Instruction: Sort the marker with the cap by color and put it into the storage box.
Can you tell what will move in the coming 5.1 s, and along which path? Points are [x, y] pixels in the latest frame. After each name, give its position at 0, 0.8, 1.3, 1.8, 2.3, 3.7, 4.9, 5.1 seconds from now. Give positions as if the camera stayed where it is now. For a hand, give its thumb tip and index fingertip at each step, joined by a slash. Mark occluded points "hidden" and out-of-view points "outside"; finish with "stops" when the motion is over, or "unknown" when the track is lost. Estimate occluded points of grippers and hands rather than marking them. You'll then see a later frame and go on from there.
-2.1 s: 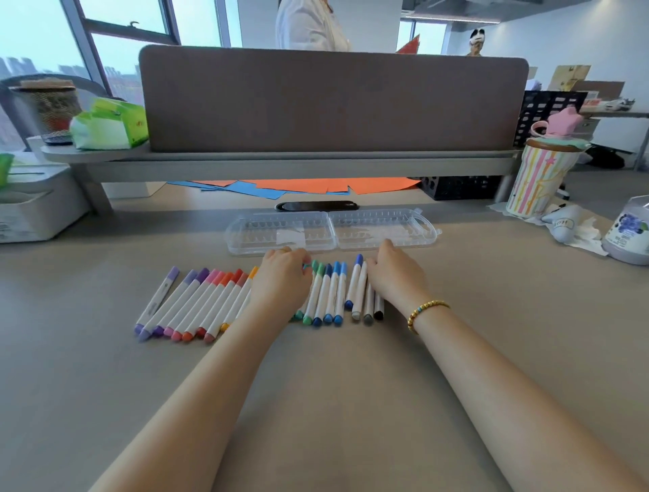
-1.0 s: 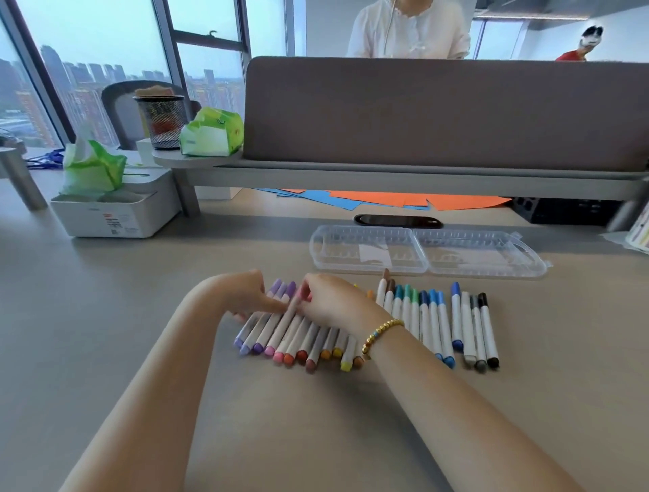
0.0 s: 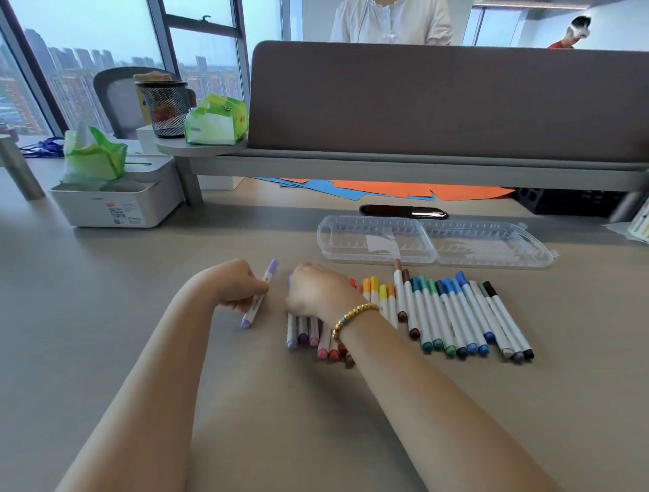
lavender-capped marker: [259, 295] [315, 242] [338, 229] [335, 237] stops
light purple-capped marker: [292, 317] [364, 245] [379, 218] [365, 224] [355, 227] [345, 240] stops
dark purple-capped marker: [303, 326] [303, 326] [303, 326] [303, 326] [303, 326] [303, 326] [316, 317] [315, 314]
lemon yellow-capped marker: [383, 301] [383, 301] [383, 301] [383, 301] [383, 301] [383, 301] [373, 318] [381, 319]
left hand: [262, 286]/[253, 299] [312, 239]/[309, 256] [340, 226]/[329, 235] [337, 228]/[335, 215] [335, 236]/[332, 227] [325, 243]/[324, 227] [314, 286]/[300, 289] [314, 285]/[298, 286]
right hand: [293, 289]/[299, 281] [353, 241]/[357, 253] [374, 215]/[371, 223] [358, 216]/[357, 224] [345, 220]/[353, 230] [360, 235]/[356, 219] [360, 307]/[378, 315] [368, 302]/[383, 310]

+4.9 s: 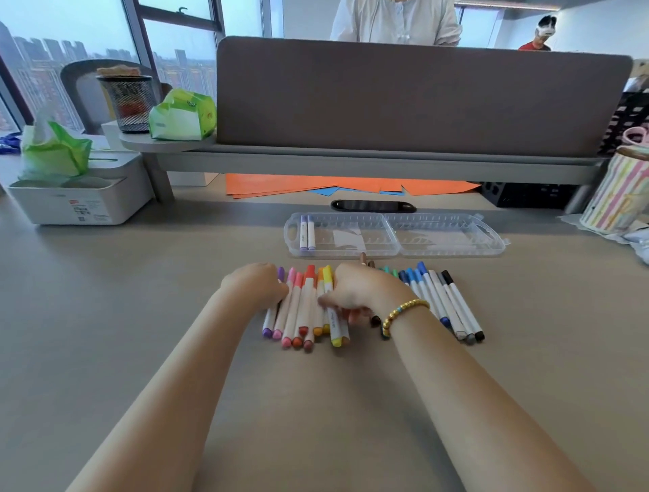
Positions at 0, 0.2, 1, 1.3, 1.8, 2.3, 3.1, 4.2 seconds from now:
dark purple-capped marker: [273, 306] [271, 304] [248, 297] [243, 293] [288, 241] [320, 216] [321, 236] [318, 232]
light pink-capped marker: [285, 304] [285, 304] [274, 315] [281, 298] [332, 235] [357, 217] [341, 219] [326, 236]
lemon yellow-capped marker: [332, 306] [340, 308] hidden hidden [350, 312] stops
left hand: [280, 278]/[267, 282] [280, 277]/[265, 280] [255, 279]/[238, 298] [251, 274]/[235, 294] [292, 228]/[290, 243] [320, 209]/[317, 220] [321, 227]/[318, 212] [314, 232]/[317, 219]
right hand: [321, 297]/[337, 304] [330, 292]/[343, 299] [276, 286]/[285, 285] [274, 286]/[284, 279] [332, 231]/[330, 245] [356, 213]/[353, 223] [340, 210]/[337, 220] [324, 218]/[335, 226]

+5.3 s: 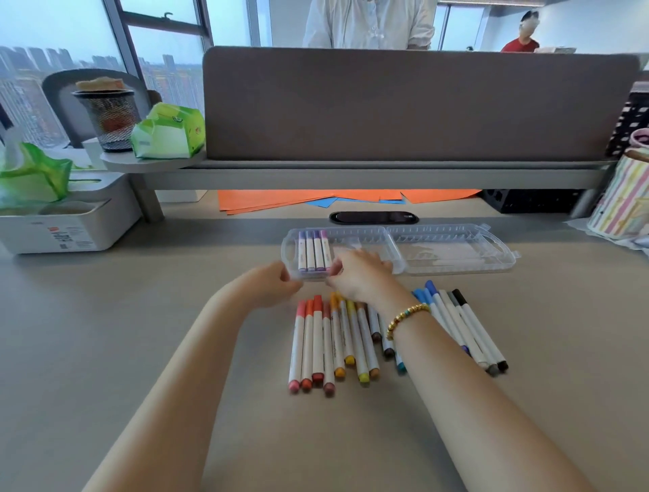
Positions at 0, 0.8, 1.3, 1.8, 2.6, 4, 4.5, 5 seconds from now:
coral pink-capped marker: [297, 347] [249, 328] [262, 291] [318, 246] [339, 259] [337, 251] stops
red-orange-capped marker: [308, 345] [298, 343] [310, 313] [353, 246] [365, 239] [353, 244] [343, 249] [342, 252]
left hand: [301, 281]/[287, 285] [270, 297]/[246, 307] [261, 265]/[271, 279] [326, 230]/[320, 248] [337, 237]/[327, 221] [343, 259]/[337, 234] [330, 251]/[331, 237] [335, 250]/[333, 236]
right hand: [327, 275]/[329, 269] [286, 323]/[303, 308] [297, 293]/[314, 313] [353, 235]/[349, 249] [362, 230]/[362, 239] [348, 234]/[354, 245] [341, 237]/[349, 244] [337, 242]/[346, 244]

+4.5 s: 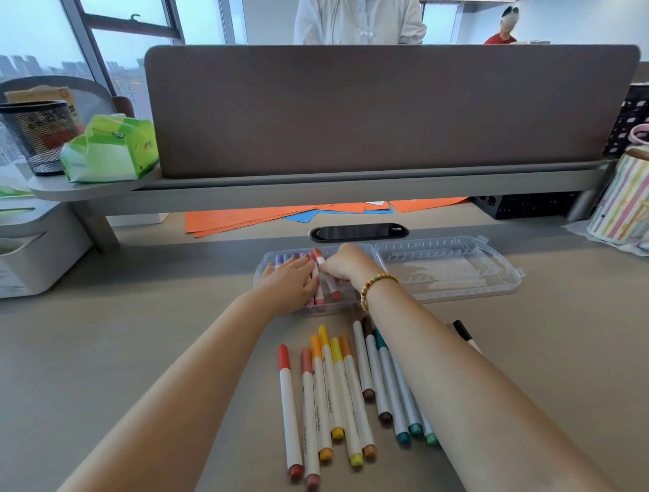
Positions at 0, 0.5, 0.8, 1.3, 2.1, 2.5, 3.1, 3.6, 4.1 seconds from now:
red-capped marker: [289, 411] [289, 411] [289, 411] [289, 411] [241, 390] [242, 361] [308, 273] [328, 268] [337, 286]
dusty rose-capped marker: [309, 418] [309, 418] [309, 418] [309, 418] [301, 411] [301, 381] [355, 280] [372, 257] [368, 256]
left hand: [311, 278]/[313, 260] [317, 277]/[315, 259] [318, 275]/[315, 259] [299, 279]/[293, 265] [261, 362]/[240, 356] [256, 333]/[252, 355] [311, 258]/[315, 275] [339, 252]/[325, 261] [334, 257]/[324, 245]
right hand: [323, 261]/[332, 266] [319, 267]/[330, 267] [318, 271]/[333, 263] [336, 267]/[339, 260] [283, 383]/[299, 362] [283, 364]/[303, 356] [352, 267]/[345, 282] [365, 246]/[363, 259] [362, 242]/[361, 255]

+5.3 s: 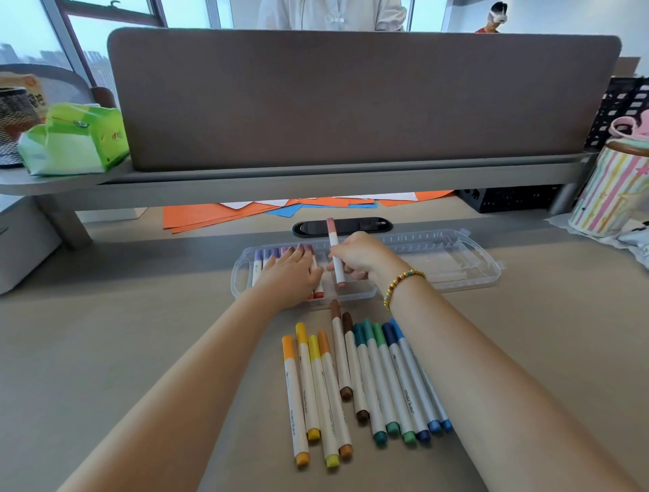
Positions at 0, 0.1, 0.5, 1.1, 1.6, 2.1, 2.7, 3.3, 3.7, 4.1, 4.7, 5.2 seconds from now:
dusty rose-capped marker: [336, 253] [335, 253] [333, 254] [324, 271] stops
orange-capped marker: [295, 401] [295, 401] [295, 401] [295, 401] [295, 401] [295, 401] [248, 388] [243, 340] [306, 279] [332, 256] [335, 276] [336, 275]
golden yellow-capped marker: [307, 381] [307, 381] [307, 381] [307, 381] [307, 381] [307, 381] [306, 370] [296, 340] [345, 275] [373, 253] [365, 250] [359, 251]
left hand: [309, 277]/[311, 253] [310, 278]/[310, 254] [306, 269]/[302, 249] [308, 266]/[302, 248] [314, 269]/[309, 248] [298, 271]/[293, 263] [271, 362]/[244, 356] [254, 301]/[262, 325] [304, 256]/[312, 275] [333, 235]/[326, 254] [332, 249]/[320, 230] [342, 264]/[328, 242]
right hand: [331, 245]/[333, 251] [328, 249]/[331, 253] [328, 248]/[331, 253] [316, 255]/[327, 261] [323, 266]/[317, 245] [337, 266]/[331, 251] [295, 348]/[310, 329] [280, 327]/[293, 341] [339, 263]/[338, 277] [369, 237]/[366, 246] [362, 235]/[357, 242] [357, 240]/[355, 250]

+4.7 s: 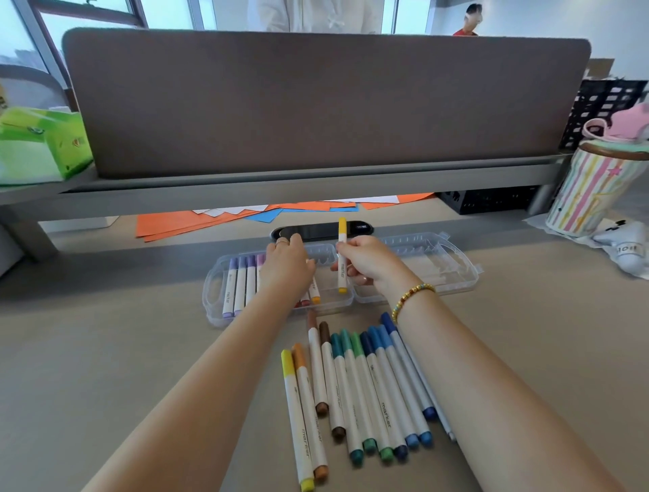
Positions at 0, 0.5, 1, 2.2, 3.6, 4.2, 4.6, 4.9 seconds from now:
golden yellow-capped marker: [343, 256] [337, 257] [322, 269] [317, 279] [317, 282] [317, 282] [317, 282] hidden
lemon yellow-capped marker: [297, 421] [297, 421] [297, 421] [297, 421] [276, 420] [237, 387] [292, 290] [313, 266]
tan-capped marker: [309, 412] [309, 412] [309, 412] [309, 412] [298, 394] [306, 356] [341, 275] [357, 257]
left hand: [310, 255]/[298, 236] [320, 271]/[307, 248] [308, 266]/[303, 247] [313, 292]/[305, 254] [286, 367]/[264, 375] [257, 328]/[250, 359] [297, 269]/[298, 287] [323, 241]/[304, 226]
right hand: [339, 241]/[335, 248] [335, 246]/[333, 256] [321, 260]/[325, 266] [315, 279]/[309, 255] [287, 371]/[304, 350] [292, 345]/[308, 357] [334, 265]/[329, 282] [352, 253]/[346, 263]

